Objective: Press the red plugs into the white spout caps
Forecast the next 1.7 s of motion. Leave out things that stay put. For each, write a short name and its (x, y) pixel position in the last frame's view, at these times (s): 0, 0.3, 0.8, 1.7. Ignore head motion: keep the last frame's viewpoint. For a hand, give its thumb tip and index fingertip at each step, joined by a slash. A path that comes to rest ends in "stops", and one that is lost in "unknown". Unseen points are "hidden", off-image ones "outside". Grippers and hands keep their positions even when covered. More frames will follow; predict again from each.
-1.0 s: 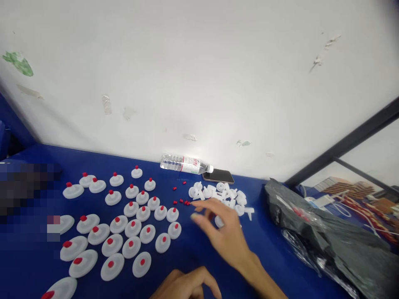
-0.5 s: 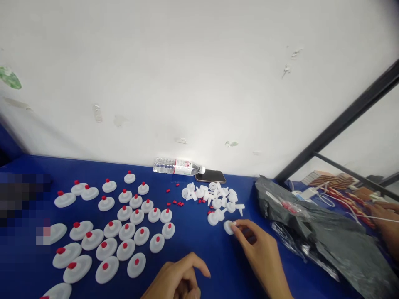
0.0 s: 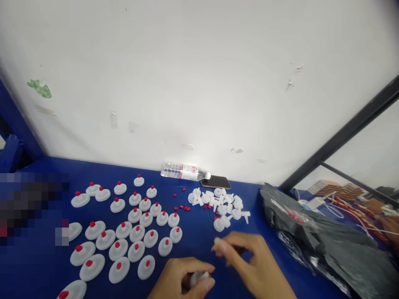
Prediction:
white spout cap: (222, 243) (213, 250) (197, 264) (200, 280)
small red plug: (175, 195) (175, 195) (178, 195) (203, 270)
right hand: (210, 239)/(209, 256) (180, 201)/(176, 195) (180, 195)/(180, 196) (197, 273)/(187, 274)

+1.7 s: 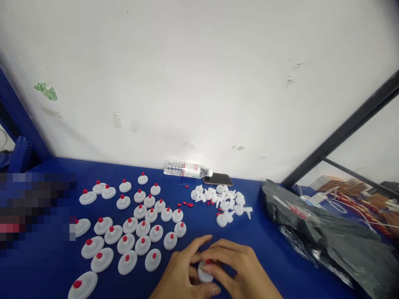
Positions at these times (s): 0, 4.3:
right hand: (201, 265)/(192, 265) (211, 249)/(210, 251)

